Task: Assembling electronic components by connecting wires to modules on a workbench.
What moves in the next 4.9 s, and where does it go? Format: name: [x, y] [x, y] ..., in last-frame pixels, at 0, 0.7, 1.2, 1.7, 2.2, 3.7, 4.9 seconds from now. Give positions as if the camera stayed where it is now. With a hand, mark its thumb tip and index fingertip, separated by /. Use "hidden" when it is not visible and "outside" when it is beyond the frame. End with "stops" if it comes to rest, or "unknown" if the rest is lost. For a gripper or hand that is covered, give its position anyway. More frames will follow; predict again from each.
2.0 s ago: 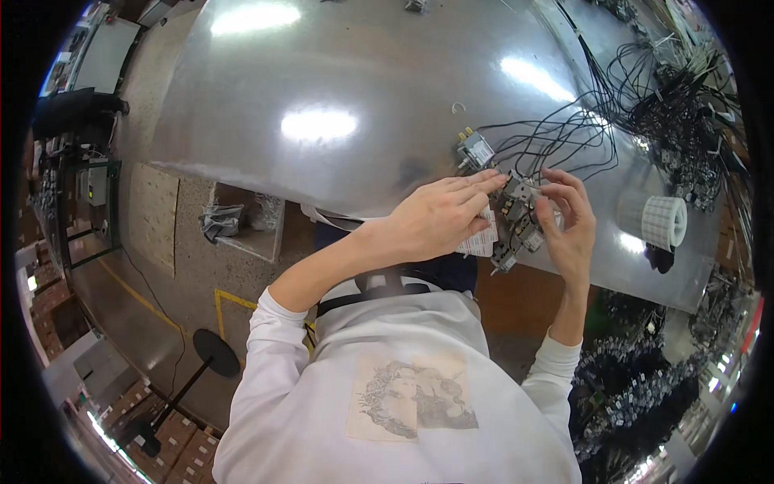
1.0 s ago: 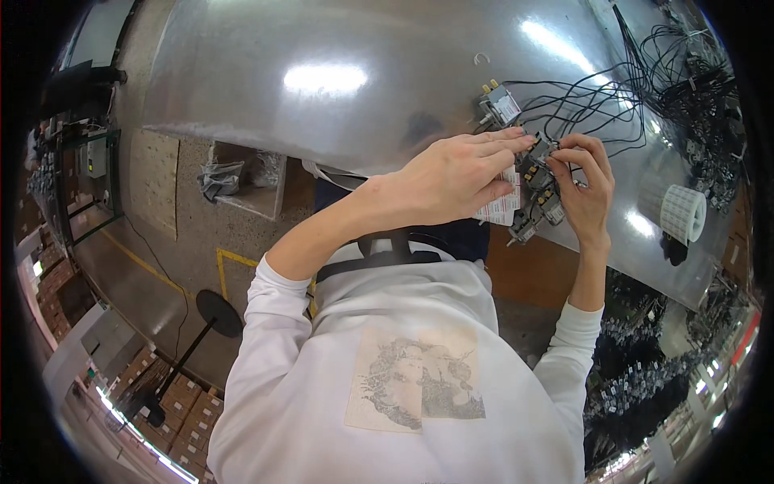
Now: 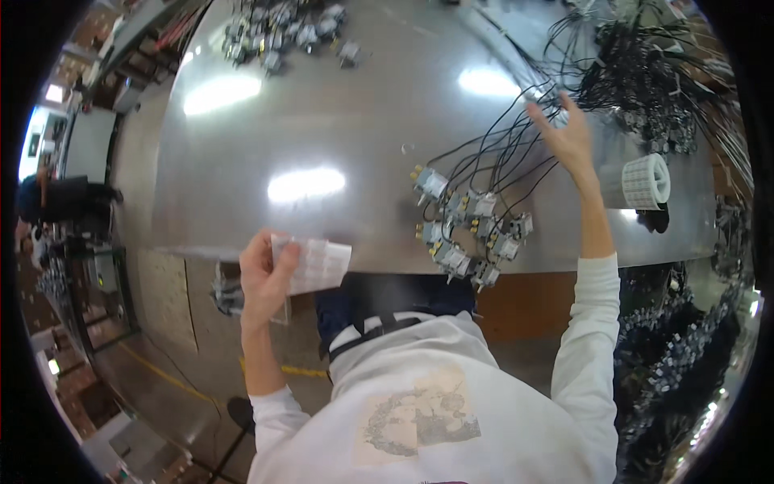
bundle of metal modules with black wires: [486, 200] [490, 174] [508, 157] [485, 137] [319, 31] outside outside
white label sheet strip: [314, 264] [326, 256] [326, 250] [303, 256] [287, 273] [341, 108] [322, 256]
left hand: [292, 246]/[290, 245] [309, 234]/[309, 233] [309, 230]/[311, 227] [280, 239]/[284, 236] [266, 262]/[270, 265] [337, 15]/[333, 20] [318, 222]/[321, 219]
right hand: [533, 105]/[564, 92] [536, 106]/[561, 100] [572, 67]/[574, 59] [463, 59]/[464, 19] outside outside [451, 260]/[450, 223]

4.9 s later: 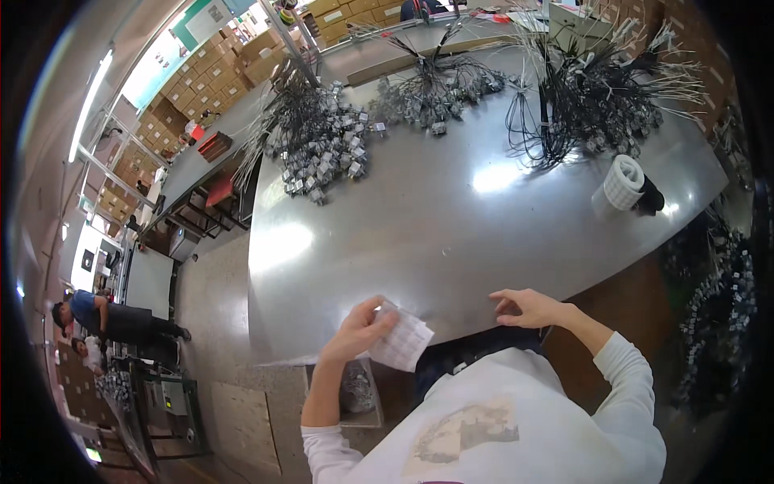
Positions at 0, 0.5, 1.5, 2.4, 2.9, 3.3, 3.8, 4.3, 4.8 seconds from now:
white label sheet strip: [402, 339] [423, 344] [413, 335] [421, 318] [424, 318] [418, 324] [399, 371] [399, 362] [394, 367]
bundle of metal modules with black wires: [522, 119] [522, 119] [522, 119] [517, 107] [559, 58] [525, 28] [438, 186] [426, 210] [441, 239]
left hand: [394, 314]/[396, 315] [419, 317]/[420, 314] [404, 308]/[404, 311] [419, 285]/[417, 288] [423, 284]/[420, 292] [411, 300]/[410, 303] [381, 354]/[385, 352] [383, 344]/[387, 345] [379, 349]/[381, 348]
right hand: [500, 323]/[492, 298] [513, 317]/[506, 288] [498, 127]/[532, 112] [499, 145]/[511, 137] [549, 74]/[546, 80] outside/[493, 12] [412, 140]/[411, 157] [384, 194]/[374, 183] [461, 151]/[447, 135]

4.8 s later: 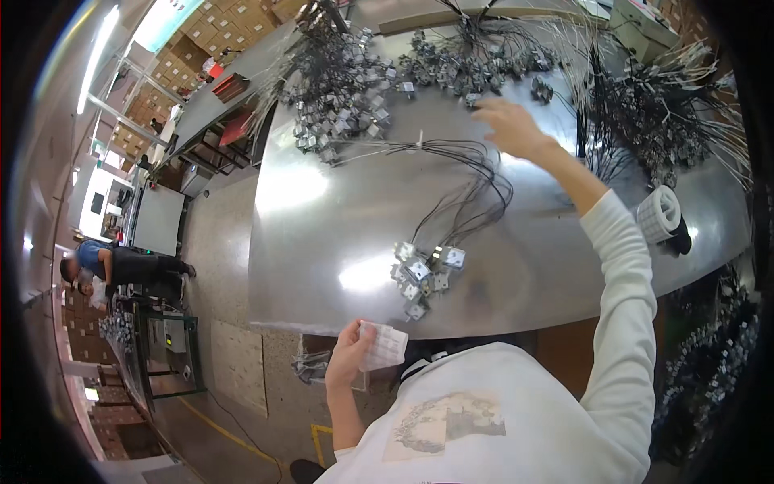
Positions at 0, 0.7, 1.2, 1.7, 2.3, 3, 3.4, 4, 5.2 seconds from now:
white label sheet strip: [383, 346] [406, 331] [448, 319] [429, 315] [441, 297] [454, 305] [453, 309] [480, 322] [441, 326]
bundle of metal modules with black wires: [450, 224] [421, 234] [437, 237] [438, 235] [429, 235] [429, 235] [429, 235] [429, 235] [440, 242]
left hand: [371, 326]/[374, 325] [396, 321]/[398, 299] [439, 302]/[437, 290] [422, 302]/[424, 292] [427, 278]/[431, 276] [452, 286]/[449, 293] [441, 281]/[446, 293] [471, 298]/[462, 311] [498, 282]/[490, 273]
right hand: [487, 134]/[475, 114] [412, 297]/[406, 273] [479, 253]/[467, 234] [483, 282]/[475, 265] [451, 304]/[455, 275] [461, 292]/[464, 278] [466, 291]/[470, 278] [492, 260]/[513, 229] [497, 243]/[504, 210]

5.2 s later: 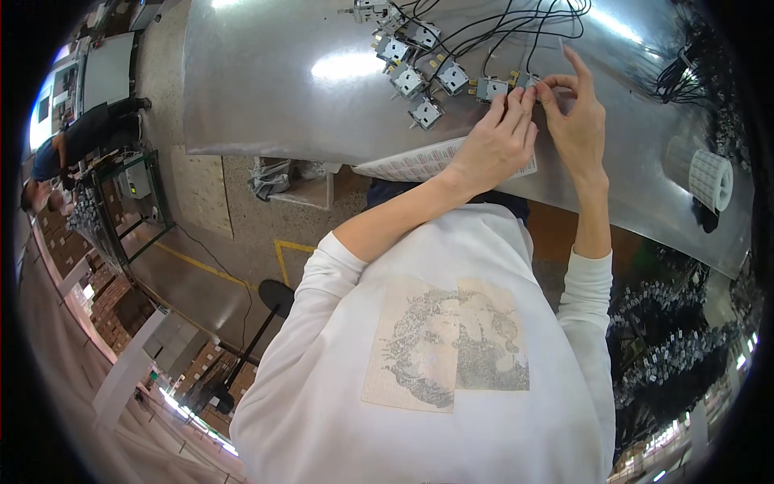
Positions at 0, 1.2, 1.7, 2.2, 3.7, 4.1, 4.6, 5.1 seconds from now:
white label sheet strip: [435, 161] [422, 168] [419, 169] [420, 160] [433, 141] [429, 139] [448, 137] [445, 138]
left hand: [523, 132]/[517, 117] [502, 134]/[492, 118] [501, 137]/[485, 123] [467, 125]/[452, 116] [425, 115]/[425, 101] [433, 87]/[418, 90] [460, 113]/[456, 99] [453, 111]/[448, 99]
right hand: [539, 85]/[562, 52] [510, 90]/[522, 89] [516, 89]/[511, 73] [479, 79]/[508, 23] [441, 145]/[449, 99] [457, 130]/[465, 124] [480, 123]/[491, 108] [487, 124]/[494, 108]

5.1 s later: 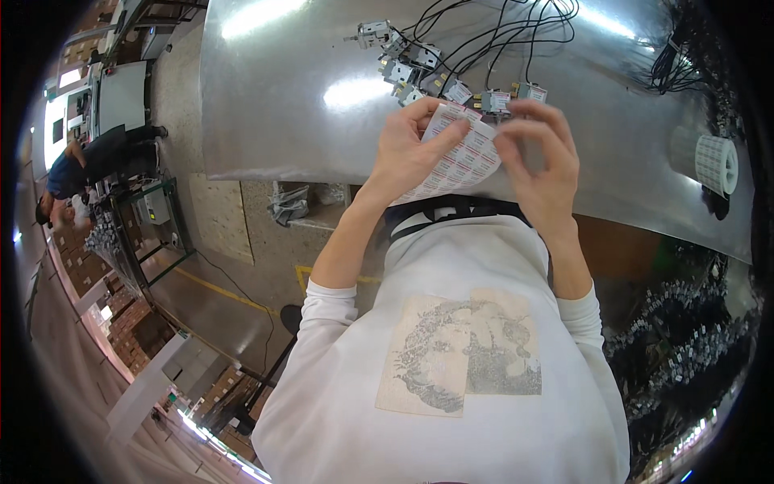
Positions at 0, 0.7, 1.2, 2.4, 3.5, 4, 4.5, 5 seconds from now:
white label sheet strip: [460, 154] [477, 175] [436, 191] [419, 188] [408, 186] [405, 186] [412, 187] [424, 186]
bundle of metal modules with black wires: [466, 58] [466, 58] [466, 58] [486, 72] [489, 73] [489, 72] [488, 72] [496, 61]
left hand: [465, 127]/[460, 116] [473, 133]/[470, 138] [429, 163]/[422, 163] [478, 171]/[478, 144] [476, 169]/[479, 152] [481, 166]/[481, 150] [487, 171]/[485, 147] [502, 169]/[498, 147]
right hand: [499, 135]/[503, 119] [488, 130]/[536, 76] [507, 132]/[549, 86] [498, 127]/[523, 76] [502, 126]/[532, 73] [502, 127]/[540, 74] [507, 119]/[508, 78] [492, 99]/[523, 49]

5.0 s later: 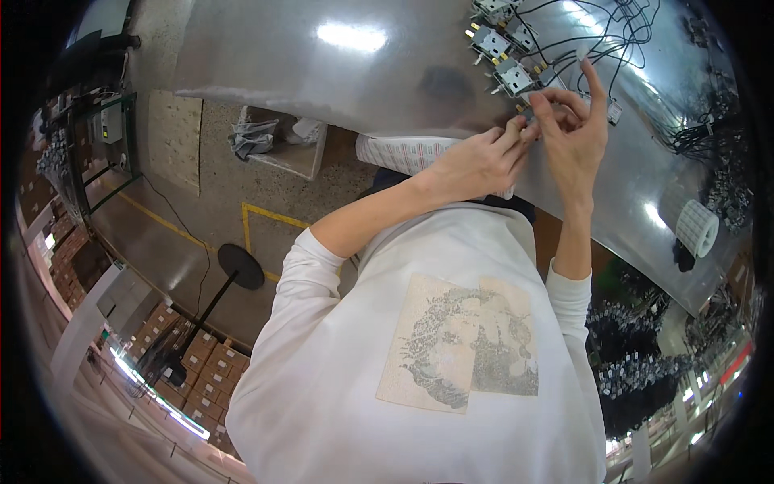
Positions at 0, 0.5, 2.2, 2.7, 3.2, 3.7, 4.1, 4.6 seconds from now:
white label sheet strip: [417, 154] [420, 158] [410, 135] [412, 137] [414, 137] [414, 138] [464, 148] [451, 149]
bundle of metal modules with black wires: [550, 60] [554, 59] [558, 50] [553, 45] [554, 45] [553, 58] [548, 63] [562, 44]
left hand: [507, 161]/[510, 138] [515, 168]/[524, 149] [497, 105]/[484, 94] [503, 108]/[498, 92] [496, 103]/[494, 84] [500, 107]/[500, 90] [487, 116]/[487, 105] [473, 120]/[466, 109]
right hand: [533, 94]/[579, 61] [537, 86]/[589, 62] [522, 67]/[532, 65] [522, 59]/[534, 62] [534, 62]/[552, 67] [569, 42]/[603, 14] outside [511, 104]/[524, 13]

